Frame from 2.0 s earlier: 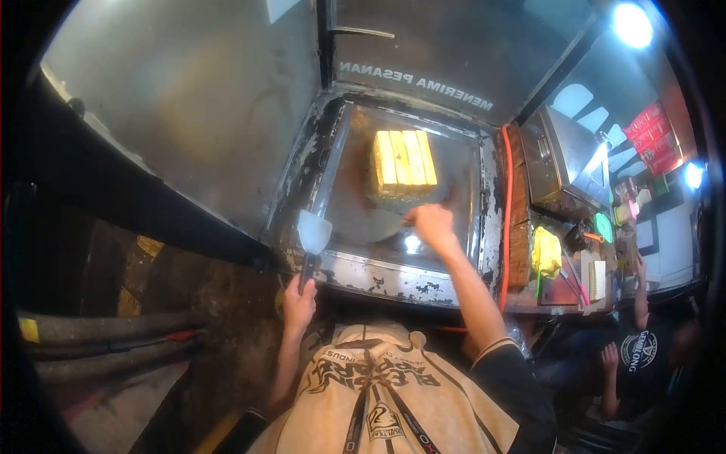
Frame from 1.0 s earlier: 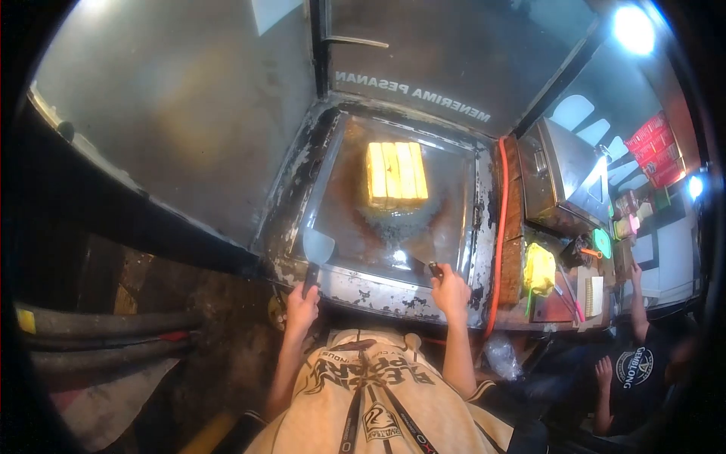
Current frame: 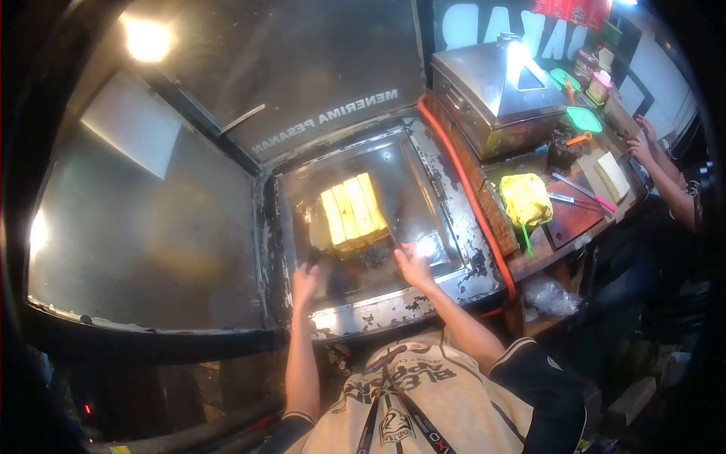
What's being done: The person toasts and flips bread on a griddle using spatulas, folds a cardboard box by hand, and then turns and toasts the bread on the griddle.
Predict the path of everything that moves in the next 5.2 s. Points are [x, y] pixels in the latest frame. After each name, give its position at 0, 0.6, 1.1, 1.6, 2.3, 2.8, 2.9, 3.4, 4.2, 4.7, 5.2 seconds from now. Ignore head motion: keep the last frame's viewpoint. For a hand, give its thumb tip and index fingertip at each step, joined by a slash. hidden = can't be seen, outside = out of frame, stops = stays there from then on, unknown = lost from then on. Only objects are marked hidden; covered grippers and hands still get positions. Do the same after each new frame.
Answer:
wide metal spatula with black handle: [316, 247] [324, 287] [341, 274] [334, 290] [306, 306] [331, 295] [337, 292] [352, 280] [351, 259] [339, 279] [304, 255]
tapered metal scraper spatula with dark handle: [392, 238] [407, 262] [399, 259] [398, 271] [353, 247] [410, 236] [401, 221] [407, 213] [389, 264] [401, 249] [400, 220]
left hand: [315, 268]/[311, 264] [328, 307]/[330, 306] [341, 292]/[347, 291] [337, 310]/[339, 309] [314, 327]/[316, 327] [336, 318]/[338, 316] [341, 315]/[343, 314] [355, 304]/[355, 304] [357, 290]/[350, 282] [343, 307]/[340, 301] [310, 277]/[301, 271]
right hand: [397, 250]/[403, 242] [424, 270]/[429, 256] [416, 270]/[418, 254] [407, 290]/[410, 276] [376, 241]/[377, 238] [425, 256]/[426, 244] [419, 240]/[420, 228] [419, 214]/[419, 202] [409, 272]/[410, 267] [412, 257]/[415, 249] [414, 218]/[417, 211]

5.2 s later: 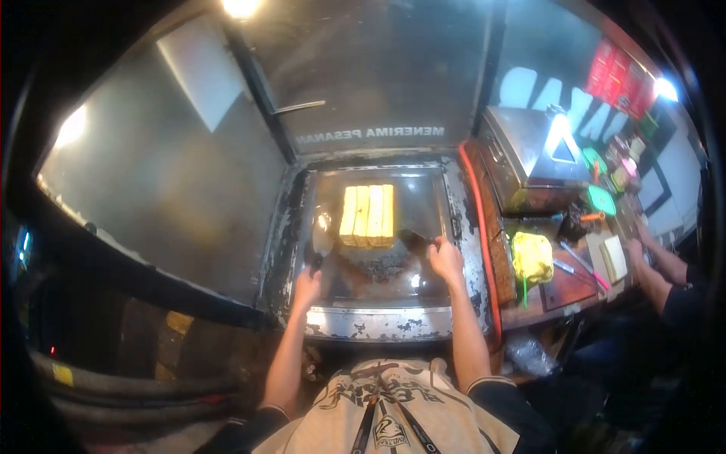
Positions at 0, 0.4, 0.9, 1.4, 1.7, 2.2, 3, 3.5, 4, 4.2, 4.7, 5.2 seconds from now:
wide metal spatula with black handle: [320, 250] [317, 236] [322, 265] [330, 276] [335, 262] [339, 252] [328, 243] [360, 227] [361, 230] [346, 225] [336, 251] [348, 286]
tapered metal scraper spatula with dark handle: [419, 244] [400, 257] [414, 276] [425, 289] [415, 271] [406, 279] [374, 248] [411, 255] [427, 230] [435, 228] [401, 245] [408, 275]
yellow ridged bread loaf: [354, 216] [346, 215] [348, 237] [372, 247] [372, 247] [368, 253] [352, 233] [352, 220] [352, 220] [352, 220] [360, 229] [356, 219]
yellow ridged bread loaf: [381, 216] [372, 223] [375, 243] [400, 239] [397, 219] [398, 212] [398, 212] [385, 219] [390, 225] [379, 222] [383, 223] [380, 217]
left hand: [319, 272]/[311, 264] [318, 251]/[313, 244] [324, 276]/[318, 268] [328, 299]/[329, 299] [331, 282]/[331, 283] [328, 269]/[328, 266] [325, 261]/[319, 256] [361, 237]/[356, 231] [358, 246]/[355, 243] [336, 247]/[332, 240] [336, 268]/[330, 263] [342, 313]/[344, 311]
right hand: [432, 246]/[436, 240] [409, 265]/[411, 264] [425, 295]/[426, 292] [440, 306]/[442, 303] [421, 286]/[423, 284] [419, 297]/[420, 284] [381, 263]/[386, 258] [427, 265]/[427, 259] [439, 249]/[440, 236] [450, 238]/[453, 225] [407, 255]/[406, 255] [422, 291]/[420, 290]

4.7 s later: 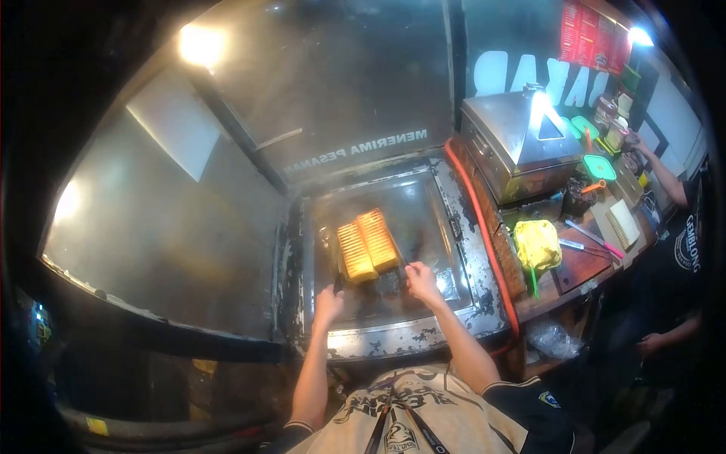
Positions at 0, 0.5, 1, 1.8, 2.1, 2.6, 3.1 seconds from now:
wide metal spatula with black handle: [338, 276] [354, 309] [351, 285] [335, 270] [317, 299] [295, 353] [277, 343]
tapered metal scraper spatula with dark handle: [400, 259] [412, 287] [407, 275] [396, 265] [346, 254] [323, 266] [337, 293]
left hand: [340, 292]/[335, 288] [352, 335]/[355, 332] [352, 306]/[350, 303] [344, 290]/[339, 287] [319, 323]/[317, 318] [298, 382]/[301, 376] [282, 373]/[285, 367]
right hand: [408, 267]/[407, 267] [428, 301]/[426, 300] [418, 289]/[418, 284] [397, 282]/[402, 278] [362, 271]/[365, 256] [325, 280]/[330, 278] [343, 295]/[339, 290]

